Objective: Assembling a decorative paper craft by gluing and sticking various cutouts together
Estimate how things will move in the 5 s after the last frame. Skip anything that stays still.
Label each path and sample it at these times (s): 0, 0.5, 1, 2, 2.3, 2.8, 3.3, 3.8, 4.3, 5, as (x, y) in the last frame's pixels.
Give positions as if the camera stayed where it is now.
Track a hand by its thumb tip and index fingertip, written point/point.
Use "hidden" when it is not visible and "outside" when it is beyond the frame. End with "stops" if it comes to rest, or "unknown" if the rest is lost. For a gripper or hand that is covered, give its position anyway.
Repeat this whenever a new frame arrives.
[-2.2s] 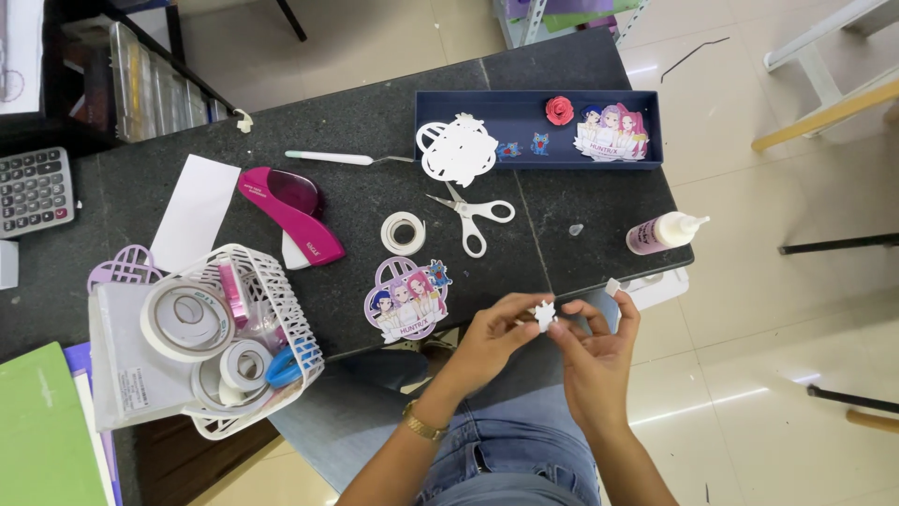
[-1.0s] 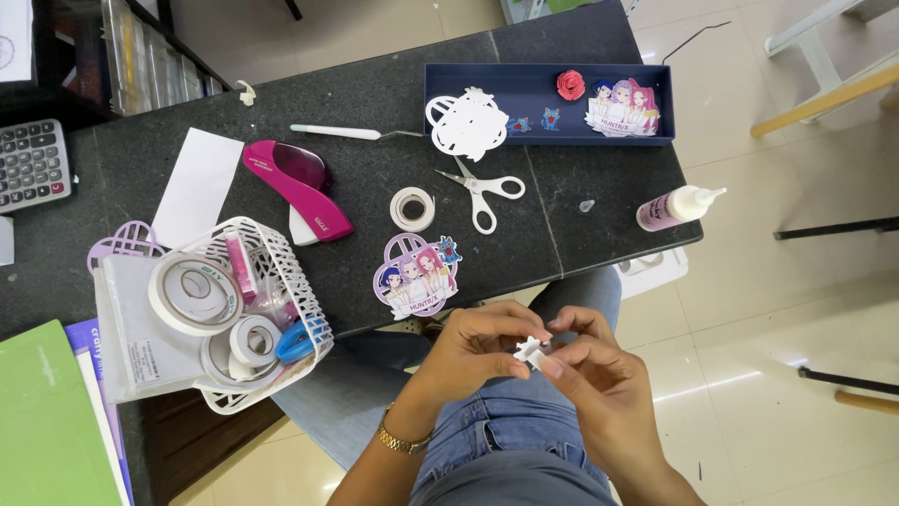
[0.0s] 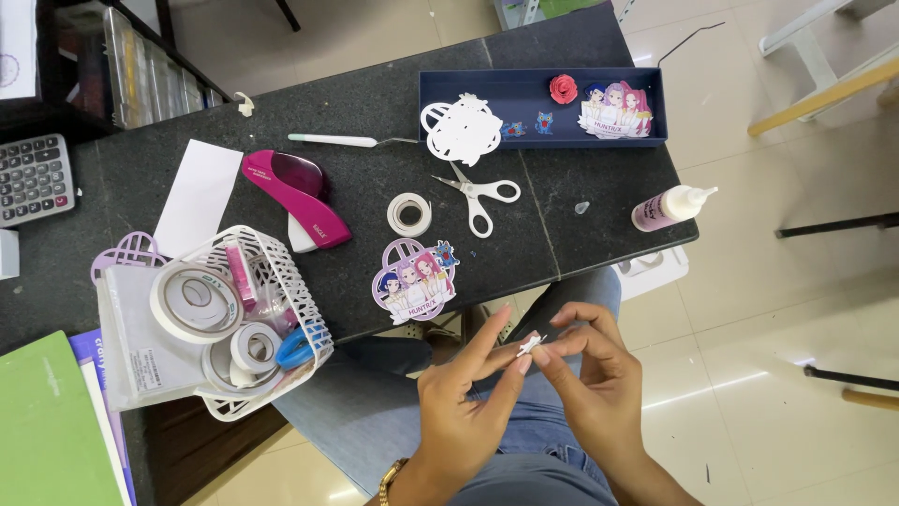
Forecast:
small blue cat cutout with white back: (530, 343) (524, 336) (526, 344) (526, 350) (523, 349) (511, 353) (512, 350) stops
left hand: (525, 360)/(507, 309) (515, 348)/(491, 293) (526, 345)/(470, 269) (515, 360)/(443, 281) (510, 364)/(456, 278) (507, 372)/(496, 318) (514, 378)/(514, 337) (518, 375)/(531, 352) (523, 374)/(533, 353) (497, 362)/(496, 323)
right hand: (539, 350)/(542, 354) (541, 355)/(538, 352) (531, 356)/(530, 358) (530, 358)/(532, 357) (535, 355)/(525, 350) (518, 364)/(522, 351) (523, 366)/(520, 355) (525, 365)/(518, 363) (527, 356)/(519, 358) (556, 325)/(550, 333)

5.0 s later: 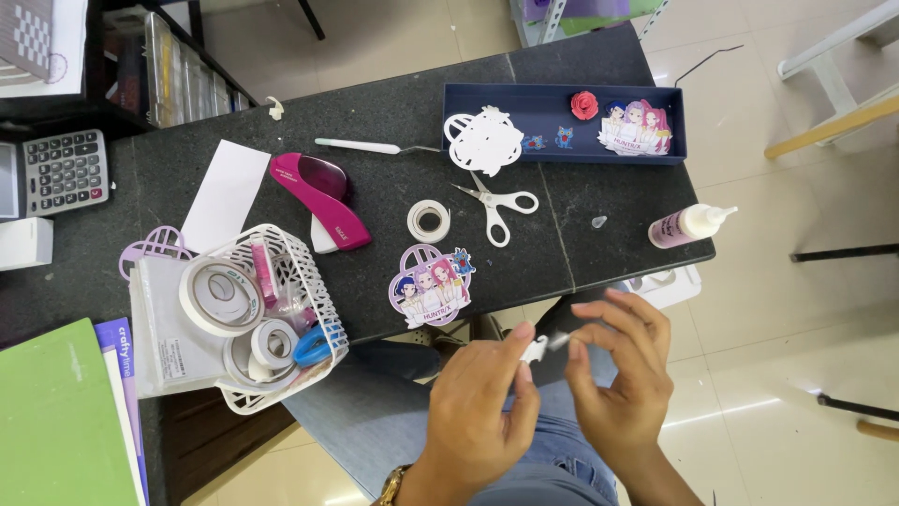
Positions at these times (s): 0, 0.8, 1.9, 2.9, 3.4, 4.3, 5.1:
small blue cat cutout with white back: (532, 351) (477, 351) (503, 433) (486, 404) (484, 273) (467, 262) (460, 255)
small white piece of foam tape: (558, 340) (505, 328) hidden hidden hidden hidden hidden
left hand: (520, 367)/(523, 328) (468, 358)/(469, 349) (479, 400)/(484, 391) (466, 353)/(477, 344) (455, 277)/(445, 255) (453, 273)/(449, 257) (454, 273)/(458, 255)
right hand: (580, 334)/(573, 342) (525, 322)/(523, 304) (506, 424)/(513, 428) (491, 390)/(505, 400) (494, 281)/(493, 286) (478, 266)/(481, 274) (477, 263)/(480, 273)

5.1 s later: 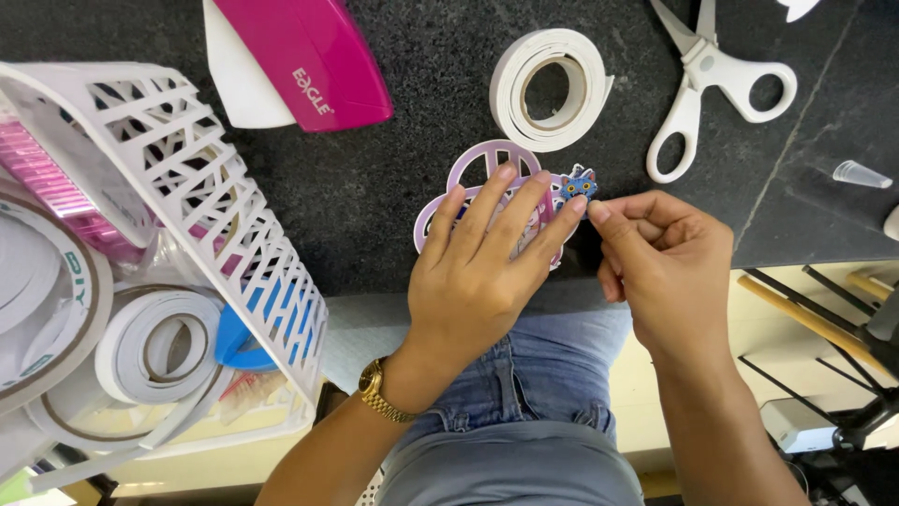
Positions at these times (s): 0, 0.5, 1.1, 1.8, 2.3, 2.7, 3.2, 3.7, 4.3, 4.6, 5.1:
small blue cat cutout with white back: (577, 190) (579, 190) (578, 190) (580, 187) (582, 192) (584, 199) (583, 196) (584, 191) (585, 192) (594, 217) (587, 246)
left hand: (560, 237)/(581, 199) (562, 238)/(584, 198) (560, 236)/(587, 195) (559, 238)/(584, 196) (557, 237)/(584, 197) (559, 233)/(564, 198) (557, 231)/(560, 200) (571, 243)/(598, 196) (560, 238)/(593, 193) (561, 253)/(599, 208) (564, 286)/(561, 230)
right hand: (595, 202)/(595, 223) (595, 200)/(595, 224) (590, 201)/(597, 224) (587, 200)/(595, 224) (586, 210)/(608, 232) (610, 232)/(623, 216) (595, 213)/(599, 207) (592, 214)/(594, 212) (594, 225)/(603, 201) (597, 244)/(620, 212) (588, 274)/(604, 235)

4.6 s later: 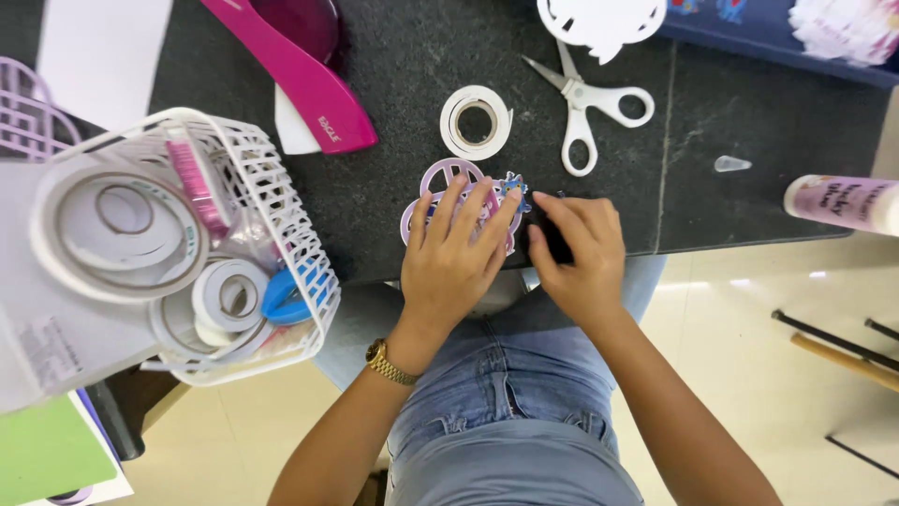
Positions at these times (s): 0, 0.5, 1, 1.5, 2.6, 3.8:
small blue cat cutout with white back: (514, 194) (509, 211) (534, 271) (590, 322) (687, 363) (742, 483)
purple layered paper topper with three girls: (458, 214) (457, 216) (479, 259) (509, 292) (567, 314) (614, 353)
left hand: (501, 227)/(517, 188) (507, 252)/(485, 197) (488, 317)/(505, 298) (498, 349)/(429, 262) (560, 404)/(529, 320) (554, 473)/(528, 422)
right hand: (531, 223)/(535, 192) (521, 239)/(520, 203) (531, 283)/(525, 271) (563, 323)/(571, 321) (593, 350)/(597, 339) (616, 392)/(624, 372)

